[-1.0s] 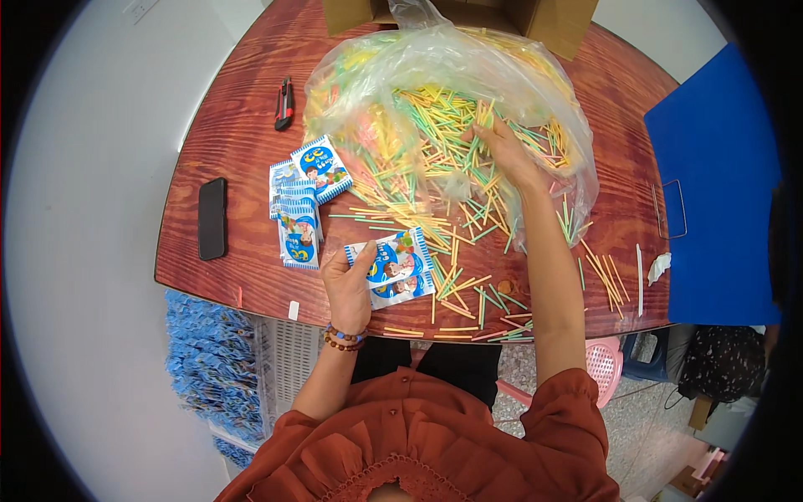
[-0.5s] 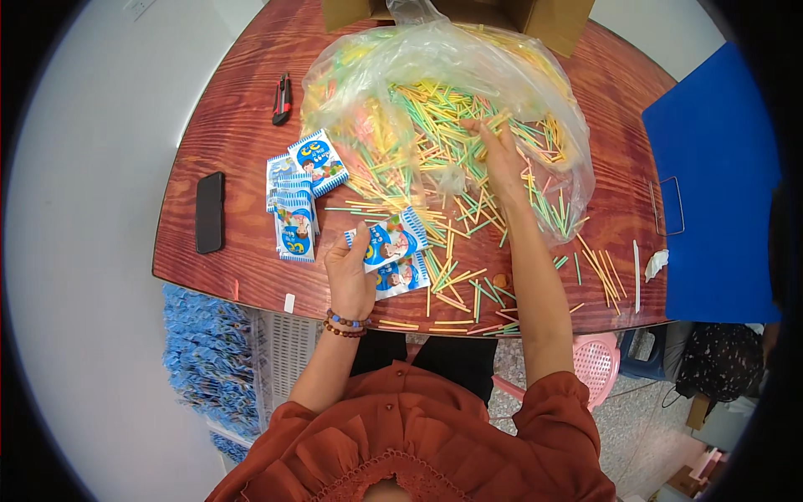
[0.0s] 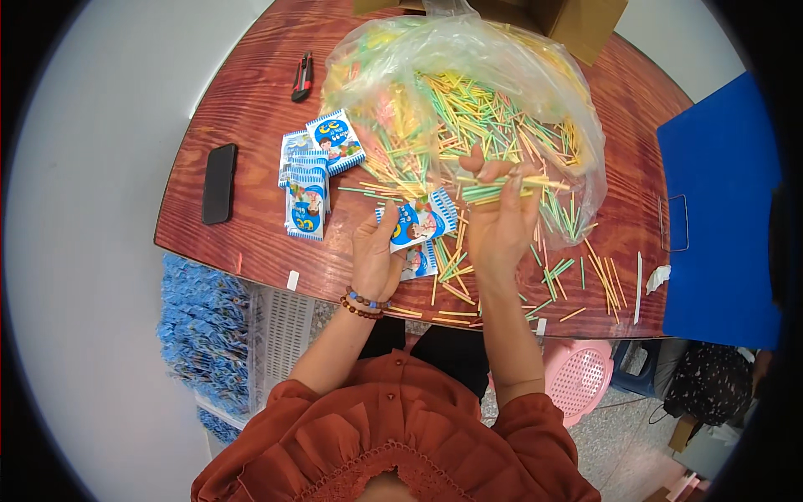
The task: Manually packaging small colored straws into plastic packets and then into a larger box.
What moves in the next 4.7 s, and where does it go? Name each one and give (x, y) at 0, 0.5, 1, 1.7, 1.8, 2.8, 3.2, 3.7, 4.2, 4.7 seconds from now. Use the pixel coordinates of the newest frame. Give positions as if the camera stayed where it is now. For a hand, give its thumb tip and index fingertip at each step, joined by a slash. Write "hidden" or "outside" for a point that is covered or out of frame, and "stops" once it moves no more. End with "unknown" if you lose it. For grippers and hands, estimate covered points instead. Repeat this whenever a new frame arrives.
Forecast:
blue and white printed packet: (419, 221) (412, 222) (416, 221) (417, 215) (419, 215) (420, 197) (397, 184) (299, 215) (296, 210) (292, 215)
bunch of colored straws: (502, 188) (483, 205) (488, 213) (473, 200) (473, 198) (465, 197) hidden hidden hidden hidden
blue and white printed packet: (415, 261) (415, 261) (415, 261) (415, 261) (415, 261) (415, 261) (415, 261) (415, 261) (400, 253) (397, 235)
left hand: (389, 204)/(408, 209) (379, 205)/(398, 210) (385, 205)/(403, 210) (388, 205)/(405, 205) (390, 203)/(408, 201) (394, 190)/(411, 181) (378, 190)/(386, 176) (298, 224)/(292, 214) (310, 225)/(282, 206) (398, 228)/(388, 213)
right hand: (517, 177)/(512, 167) (492, 194)/(488, 185) (477, 203)/(481, 198) (459, 198)/(451, 189) (460, 197)/(447, 188) (453, 198)/(460, 166) (435, 188)/(429, 182) (322, 195)/(324, 194) (419, 241)/(425, 222) (423, 226)/(423, 224)

